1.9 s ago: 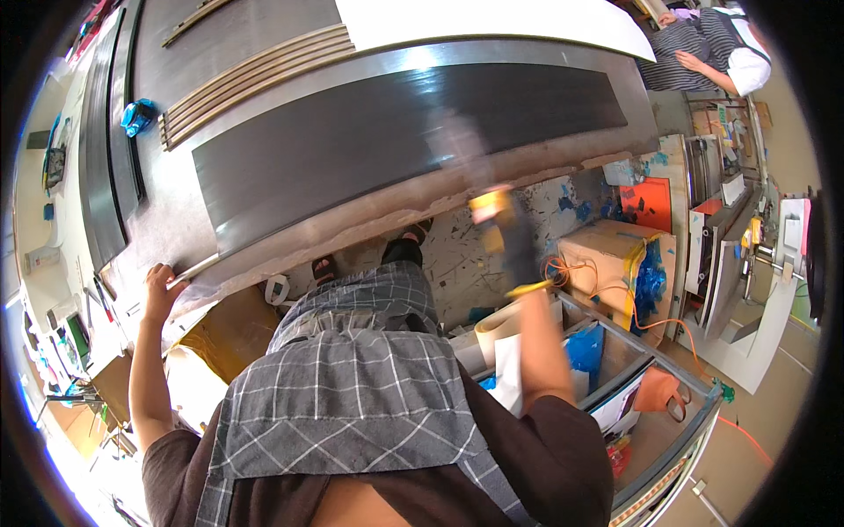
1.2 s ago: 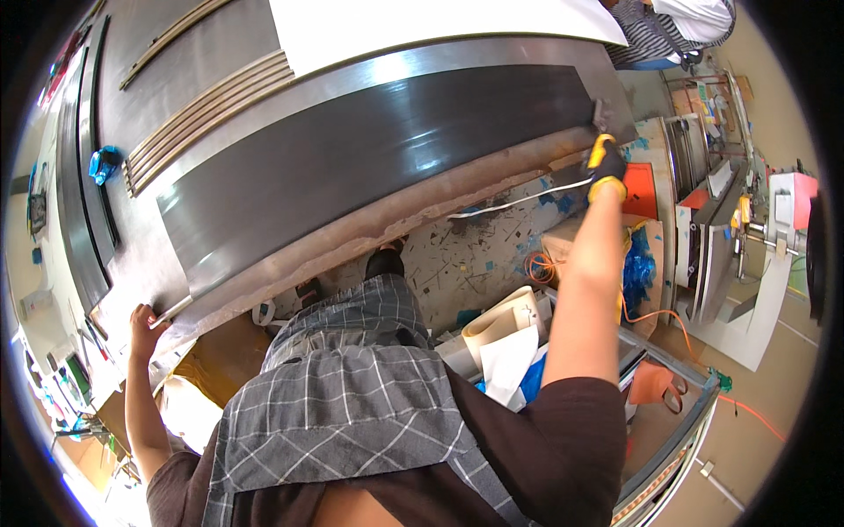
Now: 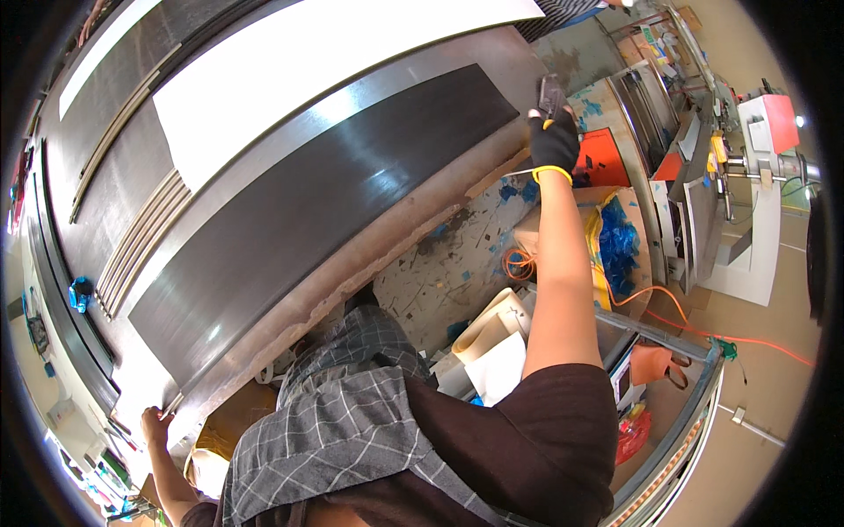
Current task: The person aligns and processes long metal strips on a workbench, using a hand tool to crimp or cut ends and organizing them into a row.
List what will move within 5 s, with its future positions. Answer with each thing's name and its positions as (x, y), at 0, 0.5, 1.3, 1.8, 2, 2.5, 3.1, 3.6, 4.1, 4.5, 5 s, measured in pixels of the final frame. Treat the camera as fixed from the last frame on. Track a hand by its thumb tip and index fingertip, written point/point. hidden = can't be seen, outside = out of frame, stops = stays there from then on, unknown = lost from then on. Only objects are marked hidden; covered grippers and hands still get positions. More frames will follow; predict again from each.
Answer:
yellow-handled sealing iron: (550, 108) (550, 126) stops
long black sheet on metal rod: (323, 198) (211, 299) (170, 381) (114, 337) (223, 44) (391, 51) (344, 56) outside stops
long black sheet on metal rod: (316, 55) (316, 55) (316, 55) (316, 55) (316, 55) (316, 55) (316, 55) (276, 52) (310, 44) (334, 152) (321, 195)
left hand: (170, 421)/(159, 418) (172, 409)/(162, 412) (178, 420)/(165, 421) (118, 366)/(108, 374) (116, 293)/(100, 297) (251, 236)/(234, 236) (148, 279)/(143, 279) (119, 300)/(123, 302) (85, 340)/(85, 336) (145, 398)/(145, 395) (177, 396)/(166, 393)
right hand: (535, 110)/(564, 108) (329, 243)/(337, 193) (290, 295)/(331, 270) (302, 124)/(292, 138) (403, 6)/(380, 17) (470, 74)/(459, 91) (259, 123)/(266, 78) (204, 181)/(218, 132) (343, 70)/(309, 75) (286, 222)/(305, 242) (358, 190)/(385, 144)

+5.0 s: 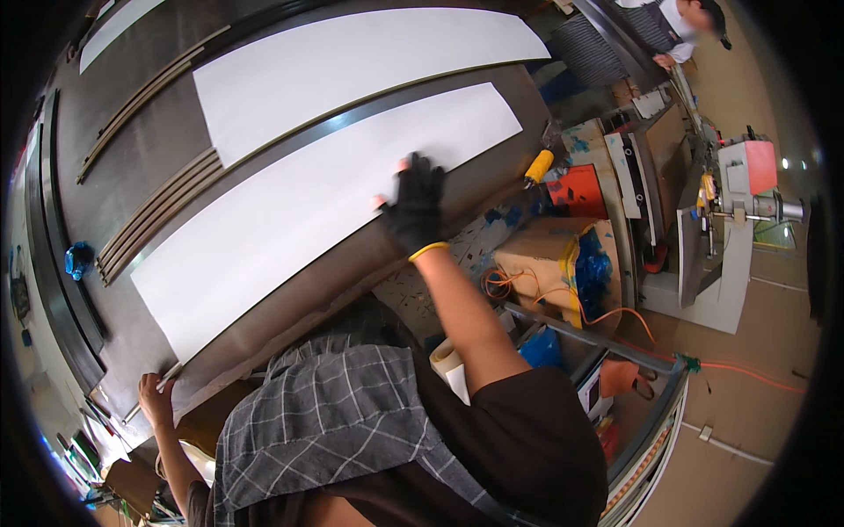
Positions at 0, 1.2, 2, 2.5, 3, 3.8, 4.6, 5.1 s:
yellow-handled sealing iron: (542, 161) (542, 161) (542, 161) (542, 161) (542, 161) (545, 179) (217, 389) (538, 168)
long black sheet on metal rod: (330, 200) (342, 163) (244, 227) (318, 199) (318, 199) (318, 199) (285, 229) (315, 201)
white backing paper: hidden (248, 248) (266, 224) (420, 183) (688, 140) (118, 498) hidden hidden
left hand: (169, 384)/(158, 379) (187, 357)/(172, 358) (183, 373)/(169, 374) (288, 277)/(274, 259) (391, 195)/(387, 190) (145, 501)/(157, 507) (158, 393)/(151, 392) (158, 401)/(150, 399)
right hand: (378, 199)/(407, 161) (202, 344)/(196, 330) (304, 237)/(315, 225) (418, 236)/(434, 201) (675, 161)/(660, 132) (534, 176)/(530, 192) (240, 397)/(236, 371) (532, 174)/(523, 179)

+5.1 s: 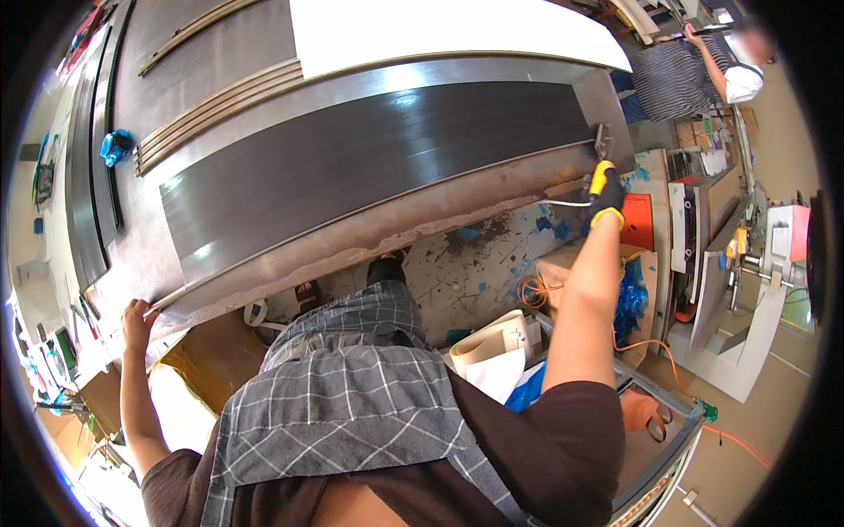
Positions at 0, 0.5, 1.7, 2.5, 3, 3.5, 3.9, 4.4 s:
yellow-handled sealing iron: (603, 162) (215, 291) (441, 206) (247, 279) (608, 159) stops
long black sheet on metal rod: (376, 152) (358, 170) (363, 163) (379, 163) (408, 152) (407, 122) (261, 201) (409, 134)
left hand: (153, 317)/(145, 312) (159, 306)/(147, 302) (158, 323)/(144, 315) (157, 312)/(142, 305) (148, 325)/(135, 314) (153, 325)/(141, 318) (161, 308)/(149, 305) (244, 264)/(232, 261)
right hand: (595, 167)/(586, 172) (247, 309)/(245, 280) (444, 230)/(452, 216) (270, 304)/(272, 275) (601, 154)/(601, 170) (495, 148)/(518, 122) (187, 323)/(180, 268) (278, 260)/(297, 211)

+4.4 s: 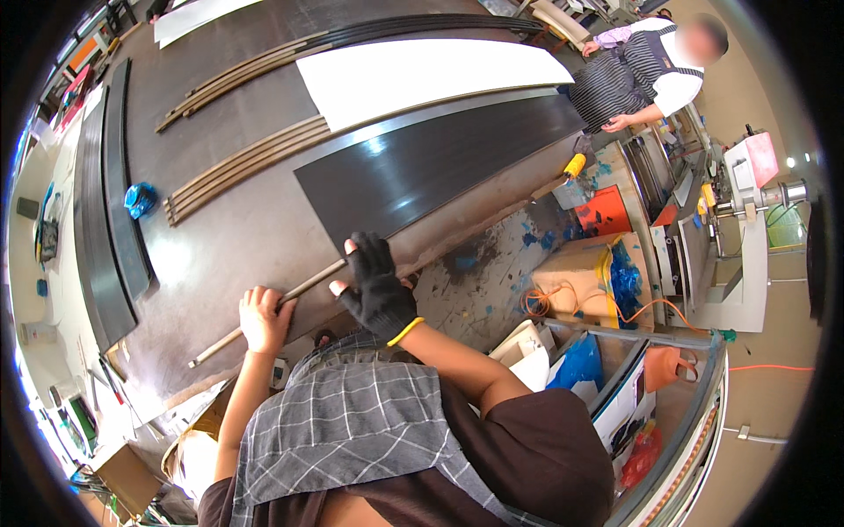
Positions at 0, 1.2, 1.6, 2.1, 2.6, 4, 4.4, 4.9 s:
long black sheet on metal rod: (455, 158) (577, 59) (577, 59) (577, 59) (577, 59) hidden hidden hidden
long black sheet on metal rod: (442, 71) (442, 71) (442, 71) (412, 60) (416, 65) (406, 165) (377, 170) (355, 172)
left hand: (291, 303)/(279, 301) (356, 150)/(325, 125) (184, 243)/(172, 252) (176, 227)/(175, 232) (133, 232)/(132, 231) (218, 336)/(206, 333) (241, 309)/(224, 306) (245, 304)/(227, 305)
right hand: (335, 286)/(351, 239) (502, 78)/(520, 73) (456, 97)/(469, 71) (299, 178)/(310, 131) (455, 89)/(425, 98) (505, 155)/(518, 131) (278, 316)/(263, 261) (271, 273)/(276, 261)

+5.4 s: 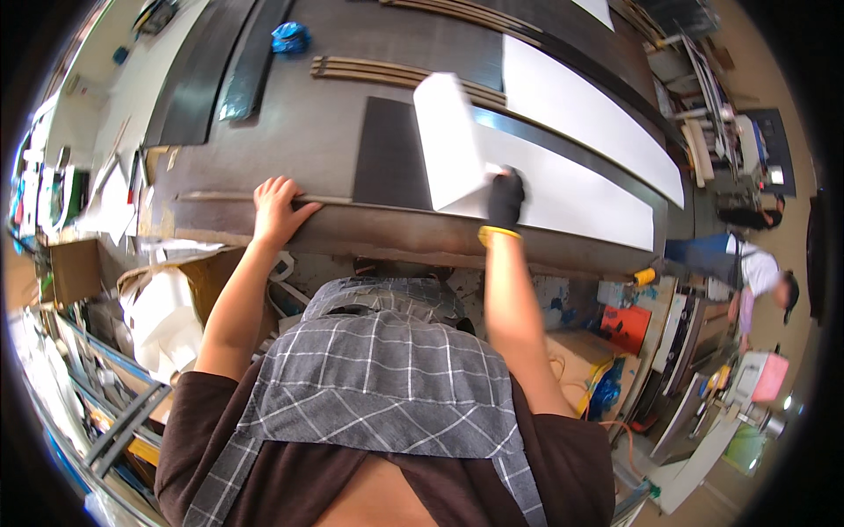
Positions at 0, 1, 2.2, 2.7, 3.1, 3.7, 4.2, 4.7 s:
yellow-handled sealing iron: (648, 274) (648, 274) (543, 263) (442, 250) (648, 275) (381, 236) (632, 262) (405, 244)
long black sheet on metal rod: (396, 155) (601, 210) (483, 180) (493, 183) (497, 185) (490, 182) (479, 185) (492, 182)
white backing paper: (475, 155) (724, 289) hidden hidden hidden hidden hidden hidden
left hand: (315, 205)/(298, 196) (612, 248)/(599, 231) (219, 225)/(207, 203) (235, 215)/(226, 206) (224, 216)/(217, 204) (230, 221)/(220, 207) (216, 229)/(208, 213) (226, 223)/(217, 206)
right hand: (500, 171)/(498, 169) (726, 316)/(722, 301) (530, 278)/(538, 275) (429, 270)/(449, 249) (644, 278)/(639, 279) (382, 265)/(394, 241) (630, 273)/(623, 273) (403, 276)/(416, 250)

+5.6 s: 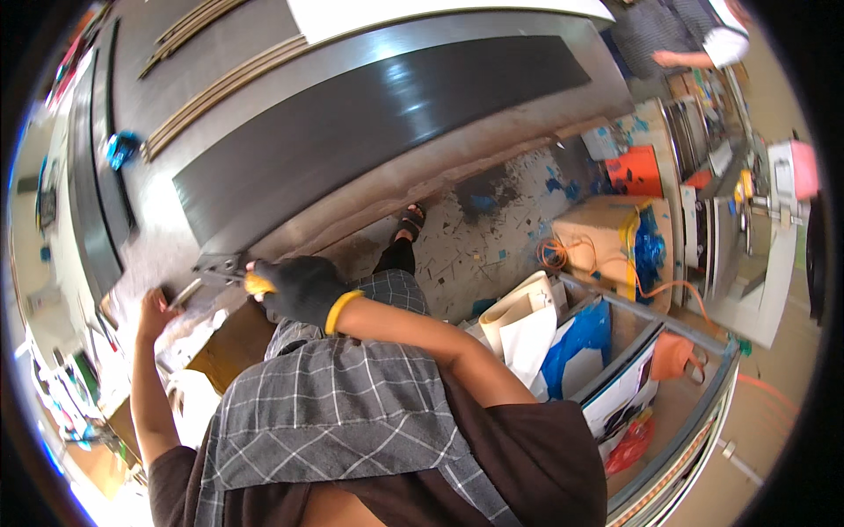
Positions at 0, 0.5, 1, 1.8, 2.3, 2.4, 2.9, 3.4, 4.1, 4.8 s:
yellow-handled sealing iron: (243, 275) (602, 92) (606, 101) (606, 101) (606, 101) (606, 101) (606, 101) (606, 101) (606, 101) hidden
long black sheet on metal rod: (376, 119) (409, 115) (391, 73) (273, 110) (518, 36) outside stops
white-backed sheet on metal rod: (435, 9) (435, 9) (435, 9) (435, 9) (435, 9) (435, 9) outside outside (406, 84) (433, 86)
left hand: (179, 313)/(160, 308) (173, 334)/(158, 324) (173, 328)/(160, 322) (227, 270)/(209, 272) (286, 164)/(270, 160) (220, 161)/(211, 161) (149, 180)/(151, 182) (104, 199)/(105, 198) (151, 315)/(142, 314) (190, 293)/(179, 286)
right hand: (266, 295)/(259, 264) (599, 96)/(596, 108) (513, 94)/(532, 69) (260, 253)/(264, 203) (434, 41)/(455, 14) (454, 12)/outside (264, 94)/(282, 44) (475, 4)/(447, 4) (340, 144)/(355, 134) (566, 57)/(588, 55)

